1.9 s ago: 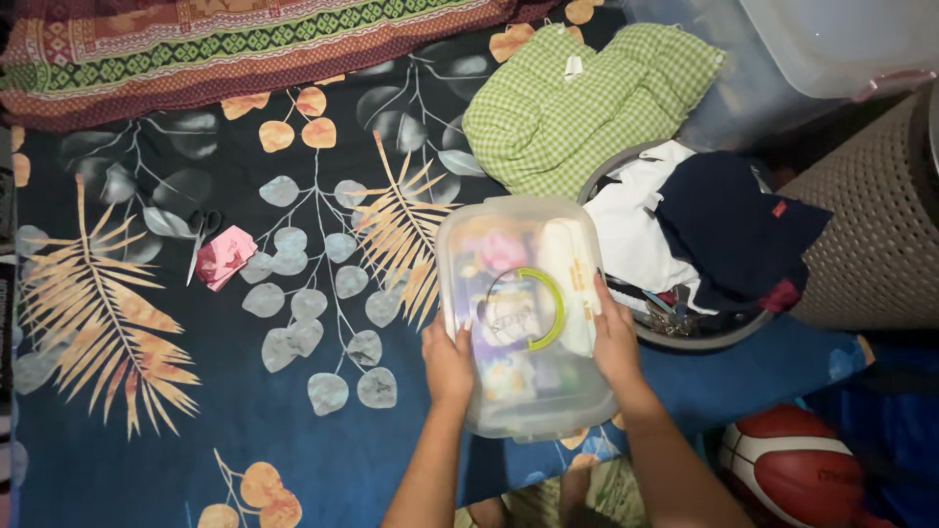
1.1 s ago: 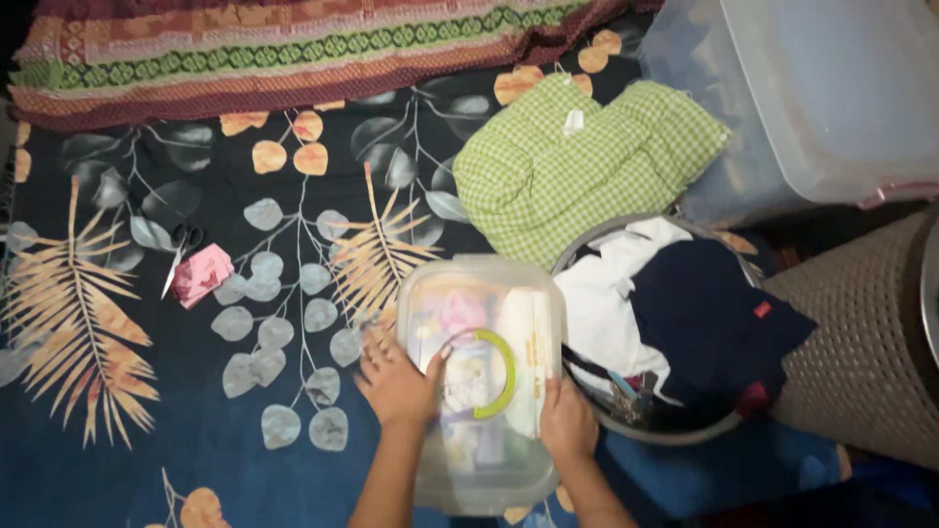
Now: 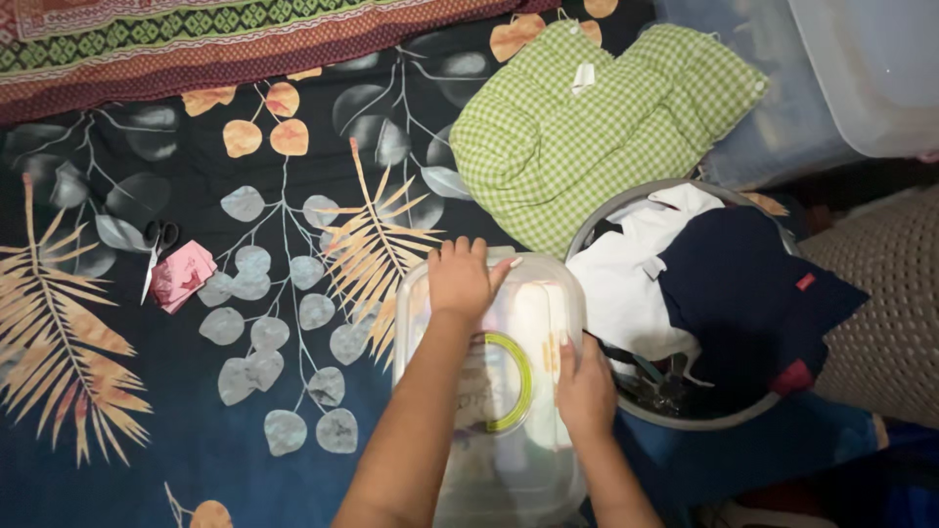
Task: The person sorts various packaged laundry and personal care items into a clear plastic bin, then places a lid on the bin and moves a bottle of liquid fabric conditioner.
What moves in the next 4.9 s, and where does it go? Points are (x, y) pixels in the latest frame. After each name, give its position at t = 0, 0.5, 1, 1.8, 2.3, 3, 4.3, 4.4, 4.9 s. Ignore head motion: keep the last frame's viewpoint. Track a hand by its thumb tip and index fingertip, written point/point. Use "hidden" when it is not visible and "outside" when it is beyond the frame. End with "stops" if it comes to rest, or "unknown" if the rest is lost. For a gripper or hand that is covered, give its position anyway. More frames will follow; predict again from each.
clear plastic lidded bin with green handles: (490, 387) (493, 388) (498, 389) (489, 384) (492, 381) (439, 399) stops
left hand: (514, 261)/(479, 253) (494, 245)/(472, 262) (502, 246)/(488, 240) (486, 249)/(468, 247) (491, 261)/(474, 247) (331, 301)/(333, 274) outside outside outside
right hand: (565, 346)/(577, 339) (562, 343)/(582, 333) (570, 345)/(582, 312) (514, 266)/(520, 236) (507, 261)/(505, 246) (361, 308)/(353, 280) outside outside outside

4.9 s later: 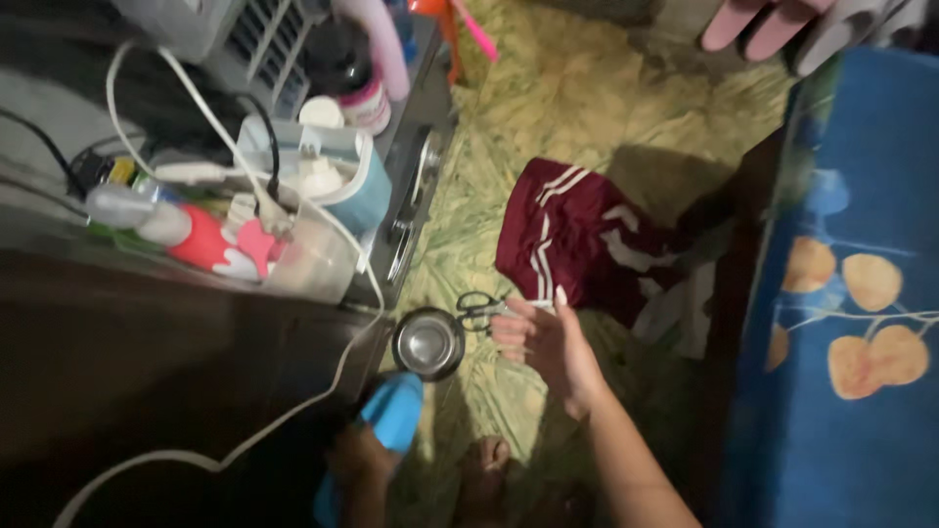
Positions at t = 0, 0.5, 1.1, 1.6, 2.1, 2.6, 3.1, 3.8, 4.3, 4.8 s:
blue fabric conditioner bottle: (379, 433) (529, 376) outside hidden hidden hidden hidden outside (673, 457) (616, 398)
left hand: (399, 451)/(368, 428) (533, 396)/(546, 372) unknown
right hand: (560, 292)/(507, 302) (601, 393)/(583, 311) unknown

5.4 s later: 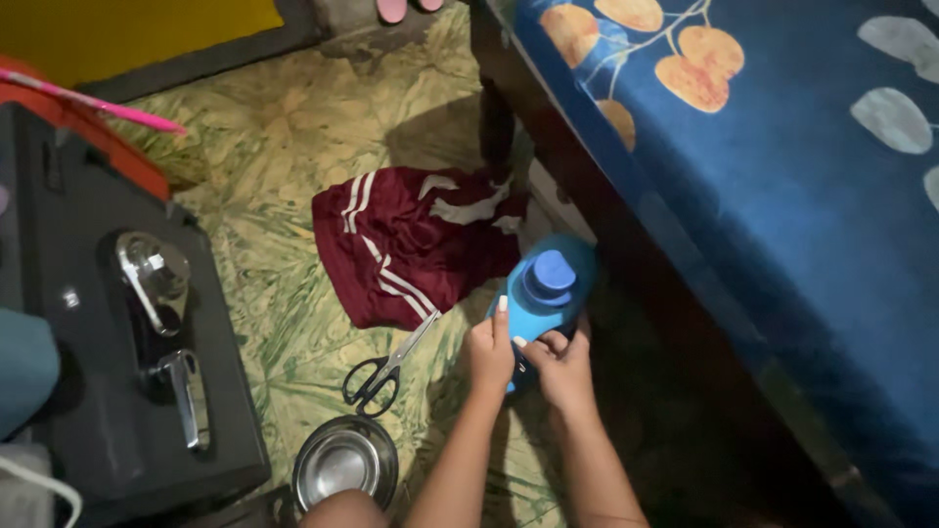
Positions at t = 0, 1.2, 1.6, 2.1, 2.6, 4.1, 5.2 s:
clear plastic lidded bin with green handles: outside outside outside outside outside (724, 259) (450, 416)
left hand: (501, 304)/(506, 334) outside outside outside outside (760, 255)/outside outside/(218, 503)

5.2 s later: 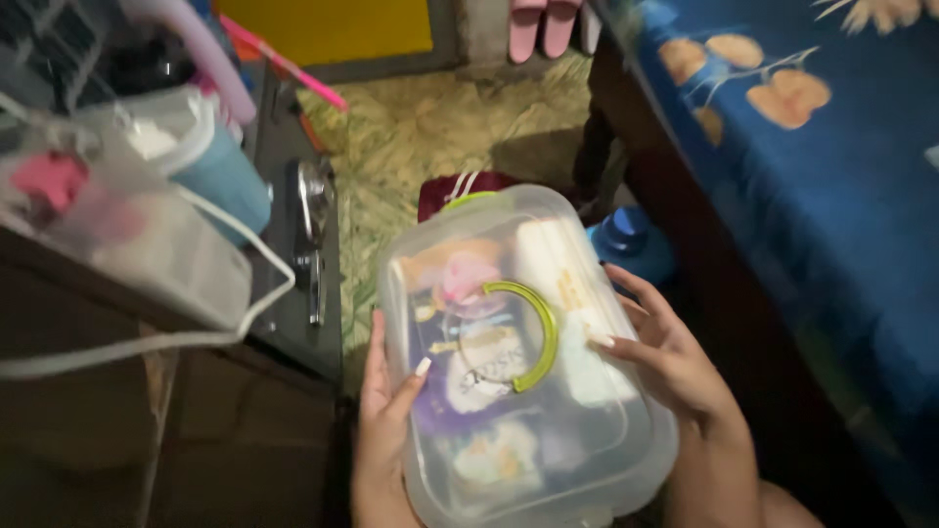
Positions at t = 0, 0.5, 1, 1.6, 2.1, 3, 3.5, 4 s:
clear plastic lidded bin with green handles: (521, 359) (518, 408) (538, 441) (632, 480) (655, 461) (683, 439) (721, 402) (732, 402)
left hand: (427, 373)/(382, 311) (453, 408)/(419, 366) (466, 416)/(448, 383) (576, 411)/(580, 368) (625, 379)/(628, 351) (586, 384)/(581, 396) (615, 364)/(617, 362) (593, 357)/(604, 364)
right hand: (605, 347)/(604, 277) (589, 409)/(598, 350) (600, 429)/(616, 395) (745, 478)/(721, 458) (763, 497)/(791, 499) (572, 474)/(579, 451) (633, 364)/(645, 332) (663, 356)/(671, 346)

